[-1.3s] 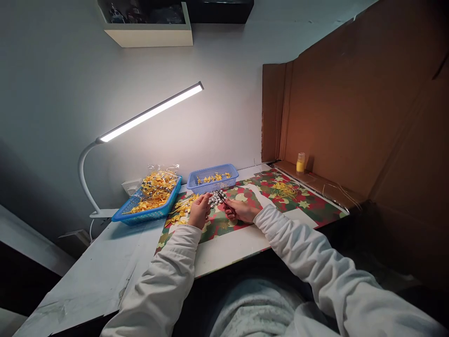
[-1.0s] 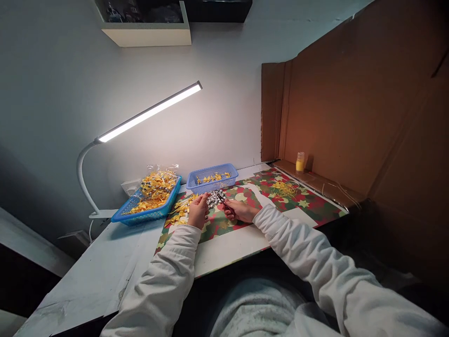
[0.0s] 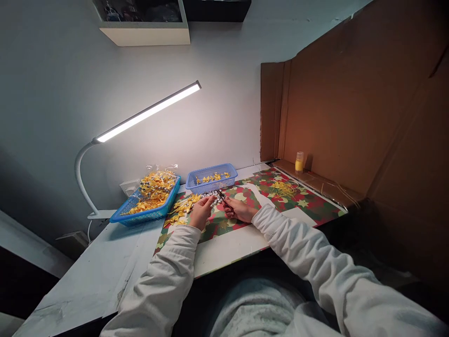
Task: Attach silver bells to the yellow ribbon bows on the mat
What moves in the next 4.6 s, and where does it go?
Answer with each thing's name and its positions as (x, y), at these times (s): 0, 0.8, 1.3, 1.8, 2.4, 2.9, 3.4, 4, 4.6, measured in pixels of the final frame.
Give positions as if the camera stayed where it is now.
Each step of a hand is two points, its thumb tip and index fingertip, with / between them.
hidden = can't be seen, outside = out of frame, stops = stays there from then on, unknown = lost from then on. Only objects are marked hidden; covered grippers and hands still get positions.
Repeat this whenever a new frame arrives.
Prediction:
small thread snips: (222, 197) hidden hidden hidden hidden (248, 196) stops
left hand: (216, 195)/(217, 200) (210, 193)/(212, 198) (205, 191)/(207, 195) (203, 190)/(204, 194) (202, 191)/(204, 195) (208, 192)/(210, 197) (236, 215)/(233, 220) (213, 195)/(214, 200) (229, 207)/(227, 212)
right hand: (224, 198)/(226, 205) (224, 201)/(228, 208) (237, 185)/(235, 197) (262, 176)/(255, 180) (245, 184)/(245, 188) (221, 202)/(219, 214) (222, 203)/(218, 204) (225, 194)/(218, 204) (230, 191)/(222, 196)

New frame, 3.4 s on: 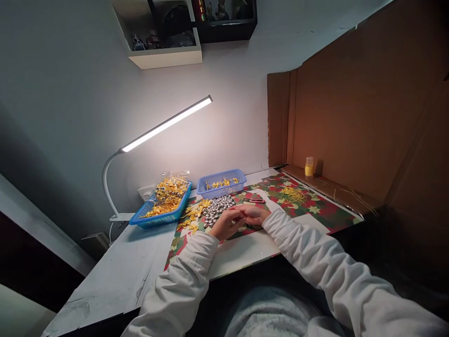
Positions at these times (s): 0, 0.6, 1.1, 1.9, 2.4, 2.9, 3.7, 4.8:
yellow ribbon bow: hidden hidden hidden (194, 227) (195, 226) (196, 226) (196, 225) (227, 195)
left hand: (247, 220)/(243, 225) (224, 199)/(225, 205) (239, 212)/(237, 217) (185, 213)/(180, 213) (194, 221)/(188, 218) (197, 229)/(195, 225) (197, 225)/(195, 223) (226, 191)/(226, 197)
right hand: (232, 208)/(228, 209) (235, 199)/(228, 209) (239, 196)/(231, 201) (237, 203)/(237, 204) (236, 204)/(235, 206) (235, 206)/(235, 207) (234, 206)/(236, 207) (242, 190)/(244, 192)

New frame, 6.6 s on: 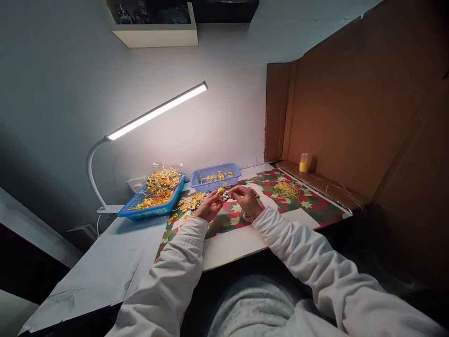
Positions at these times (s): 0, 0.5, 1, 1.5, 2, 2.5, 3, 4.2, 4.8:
yellow ribbon bow: (220, 193) (225, 194) (225, 195) (226, 195) (226, 195) (228, 194) (230, 196) (230, 207) (228, 205)
needle with thread: (227, 192) (227, 195) hidden hidden hidden hidden (228, 191) (234, 185) (234, 187)
left hand: (219, 194)/(217, 191) (223, 199)/(224, 190) (223, 198)/(224, 189) (225, 200)/(225, 190) (225, 201)/(226, 191) (227, 200)/(226, 190) (229, 199)/(227, 190) (230, 211)/(233, 204) (223, 204)/(226, 200)
right hand: (230, 193)/(228, 194) (229, 198)/(227, 202) (229, 199)/(228, 202) (228, 198)/(233, 205) (227, 199)/(228, 203) (227, 198)/(229, 202) (227, 197)/(228, 200) (238, 185)/(237, 187) (235, 186)/(235, 188)

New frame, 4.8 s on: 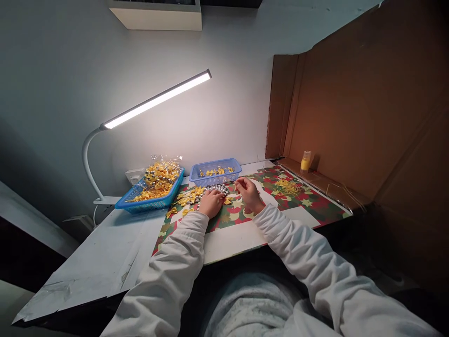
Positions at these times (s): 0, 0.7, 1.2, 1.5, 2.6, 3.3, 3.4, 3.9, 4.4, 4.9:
yellow ribbon bow: (227, 201) (227, 201) (227, 201) (227, 201) (235, 201) (235, 201) (235, 199) (232, 193) (231, 189) (231, 188)
needle with thread: (234, 183) (229, 194) (230, 194) (228, 194) (233, 192) (233, 195) (233, 191) hidden hidden hidden
left hand: (222, 200)/(225, 196) (224, 193)/(224, 194) (229, 193)/(227, 190) (229, 193)/(228, 194) (233, 204)/(230, 205) (231, 203)/(230, 206) (230, 203)/(230, 203) (228, 197)/(226, 199) (230, 190)/(224, 193) (229, 191)/(225, 193)
right hand: (235, 182)/(235, 184) (230, 196)/(231, 199) (231, 194)/(230, 198) (228, 195)/(229, 199) (234, 193)/(234, 197) (234, 197)/(233, 200) (234, 192)/(233, 194) (231, 188)/(230, 189) (233, 185)/(234, 185) (235, 186)/(235, 193)

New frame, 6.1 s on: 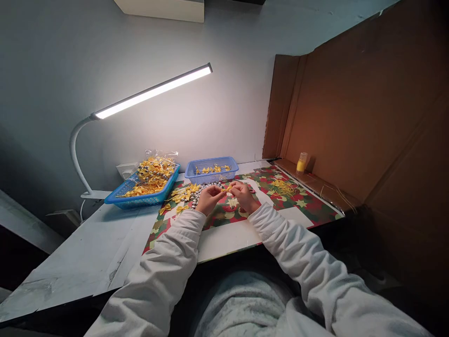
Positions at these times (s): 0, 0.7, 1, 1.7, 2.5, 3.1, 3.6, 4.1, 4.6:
yellow ribbon bow: (229, 188) (229, 189) (228, 189) (227, 188) (224, 187) (226, 187) (226, 190) (230, 199) (226, 192)
left hand: (228, 193)/(222, 194) (228, 193)/(223, 195) (227, 194)/(224, 196) (225, 191)/(223, 192) (225, 188)/(221, 190) (226, 190)/(221, 191) (226, 193)/(225, 195) (231, 202)/(227, 201) (227, 193)/(225, 194)
right hand: (230, 189)/(234, 196) (229, 190)/(236, 197) (228, 190)/(235, 197) (227, 188)/(229, 196) (224, 190)/(228, 184) (226, 189)/(226, 189) (225, 189)/(227, 192) (252, 168)/(252, 172) (227, 188)/(238, 186)

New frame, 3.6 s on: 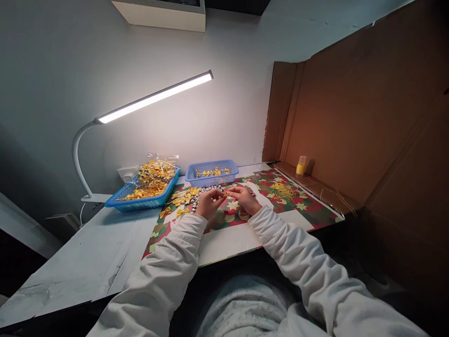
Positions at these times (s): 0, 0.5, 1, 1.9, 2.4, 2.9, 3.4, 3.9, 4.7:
yellow ribbon bow: (226, 193) (230, 202) (226, 195) (224, 194) (223, 191) (225, 191) (225, 193) stops
left hand: (226, 197)/(225, 198) (231, 205)/(227, 205) (227, 196)/(225, 198) (226, 193)/(224, 196) stops
right hand: (225, 192)/(227, 195) (251, 171)/(252, 175) (227, 191)/(238, 189) (226, 193)/(237, 193) (227, 192)/(240, 192) (225, 197)/(239, 192) (225, 199)/(236, 191) (224, 197)/(237, 192) (222, 200)/(234, 194)

